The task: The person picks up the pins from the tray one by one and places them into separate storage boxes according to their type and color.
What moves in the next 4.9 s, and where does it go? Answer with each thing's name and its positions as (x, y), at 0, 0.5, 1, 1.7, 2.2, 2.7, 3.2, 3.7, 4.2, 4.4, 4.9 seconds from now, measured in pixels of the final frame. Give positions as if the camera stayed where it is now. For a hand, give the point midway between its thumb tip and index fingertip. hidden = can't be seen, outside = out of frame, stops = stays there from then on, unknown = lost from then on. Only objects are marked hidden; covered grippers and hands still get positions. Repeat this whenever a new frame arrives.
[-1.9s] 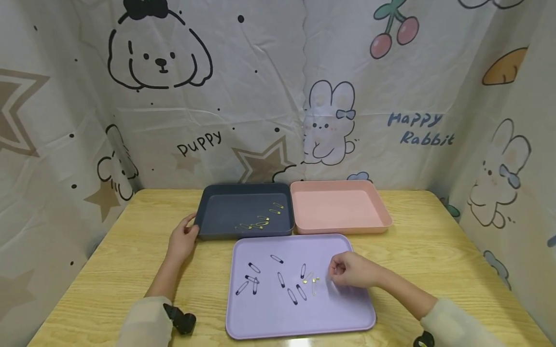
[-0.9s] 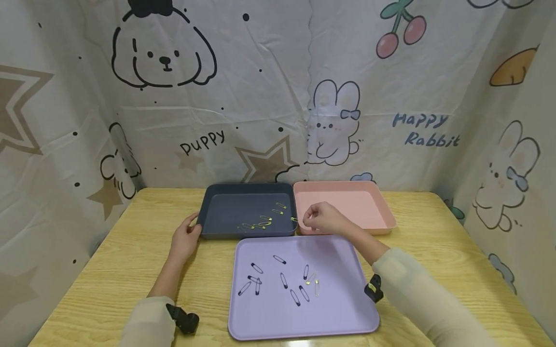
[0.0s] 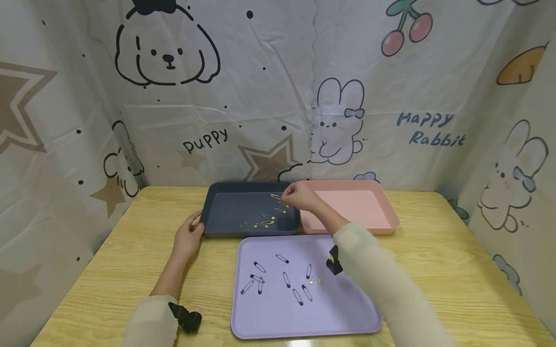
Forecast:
gold safety pin: (277, 198) (267, 198) (265, 197) (272, 209) stops
right hand: (284, 200) (273, 199) (270, 199) (272, 198) (276, 203) (283, 212) (296, 222) (310, 234) (318, 263) (321, 274) (320, 281)

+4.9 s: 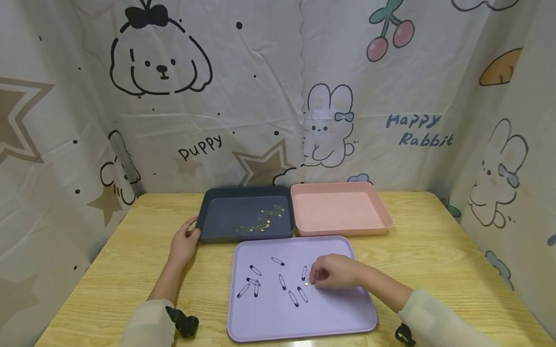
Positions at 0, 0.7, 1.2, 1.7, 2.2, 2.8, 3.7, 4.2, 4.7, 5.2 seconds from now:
gold safety pin: (314, 288) (313, 281) (301, 254) (276, 228) (262, 215) (256, 212) (248, 214) (246, 219) stops
right hand: (315, 282) (315, 272) (302, 246) (282, 230) (270, 217) (262, 214) (254, 215) (252, 217) (255, 212) (261, 214)

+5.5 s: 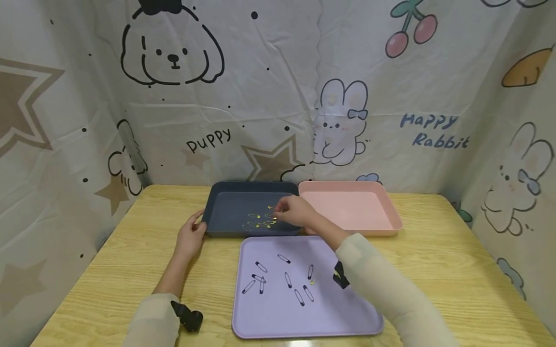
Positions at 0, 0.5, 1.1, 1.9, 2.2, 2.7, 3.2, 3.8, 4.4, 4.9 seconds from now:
gold safety pin: (314, 280) (314, 280) (314, 280) (314, 280) (315, 279) (312, 278) (311, 266) (302, 237) (285, 218) (273, 208)
right hand: (275, 214) (287, 223) (303, 238) (319, 270) (320, 272) (320, 274) (320, 264) (309, 238) (293, 220) (280, 211)

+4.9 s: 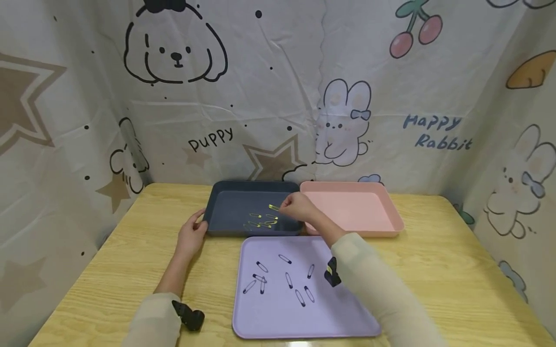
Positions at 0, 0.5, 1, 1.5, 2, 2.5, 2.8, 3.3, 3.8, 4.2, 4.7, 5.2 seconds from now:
gold safety pin: (275, 208) (266, 208) stops
left hand: (207, 213) (206, 213) (206, 213) (206, 213) (207, 213) (207, 213) (207, 213) (207, 213) (207, 213) (208, 212) (202, 209) (228, 234)
right hand: (281, 211) (273, 211) (272, 209) (268, 210) (283, 192) (322, 187) (352, 187) (389, 196) (390, 209) stops

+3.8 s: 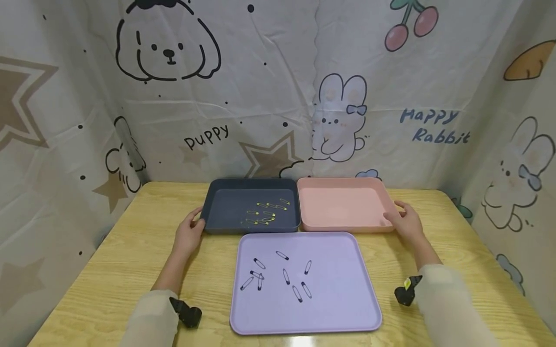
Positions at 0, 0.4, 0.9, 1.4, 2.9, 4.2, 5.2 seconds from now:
black safety pin: (247, 282) (247, 282) (247, 282) (247, 282) (252, 284) hidden (314, 195)
left hand: (204, 211) (205, 210) (199, 208) (224, 232) (244, 283) (286, 218) (307, 199)

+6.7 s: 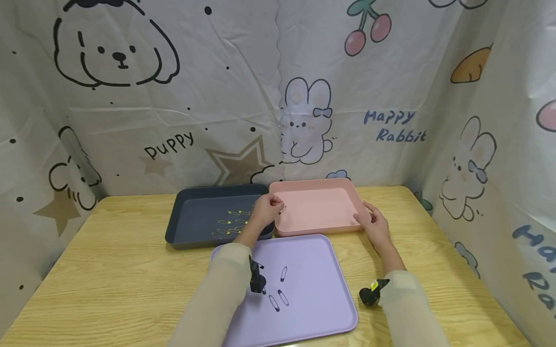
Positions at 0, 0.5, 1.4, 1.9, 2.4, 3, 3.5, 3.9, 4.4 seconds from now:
black safety pin: (232, 275) (232, 275) (232, 275) (232, 275) (232, 274) (234, 273) (240, 263) (249, 248) (262, 231)
left hand: (281, 204) (278, 206) (260, 229) (238, 259) (226, 269) (228, 269) (232, 261) (240, 246) (254, 230)

